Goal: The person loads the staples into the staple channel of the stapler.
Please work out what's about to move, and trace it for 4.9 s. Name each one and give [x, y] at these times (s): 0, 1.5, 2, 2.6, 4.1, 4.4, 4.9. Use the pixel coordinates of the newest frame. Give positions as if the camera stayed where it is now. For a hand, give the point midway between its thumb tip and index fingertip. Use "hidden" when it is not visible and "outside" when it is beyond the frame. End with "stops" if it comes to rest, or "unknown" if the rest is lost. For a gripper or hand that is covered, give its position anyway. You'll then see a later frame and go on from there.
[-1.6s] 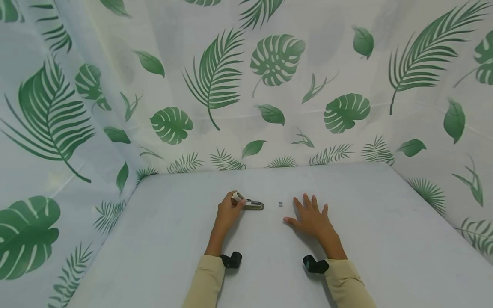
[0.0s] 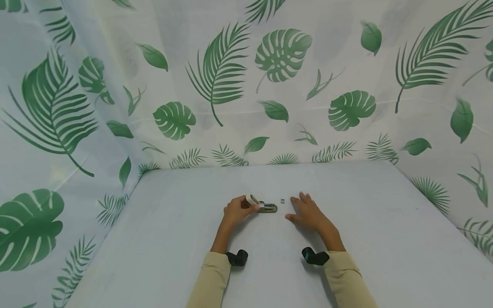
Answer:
small strip of staples: [283, 201] [282, 203] [286, 200] [288, 202] [282, 200] [273, 203] [267, 204]
right hand: [297, 207] [292, 201] [296, 198] [298, 196] [290, 197] [282, 201] [276, 203]

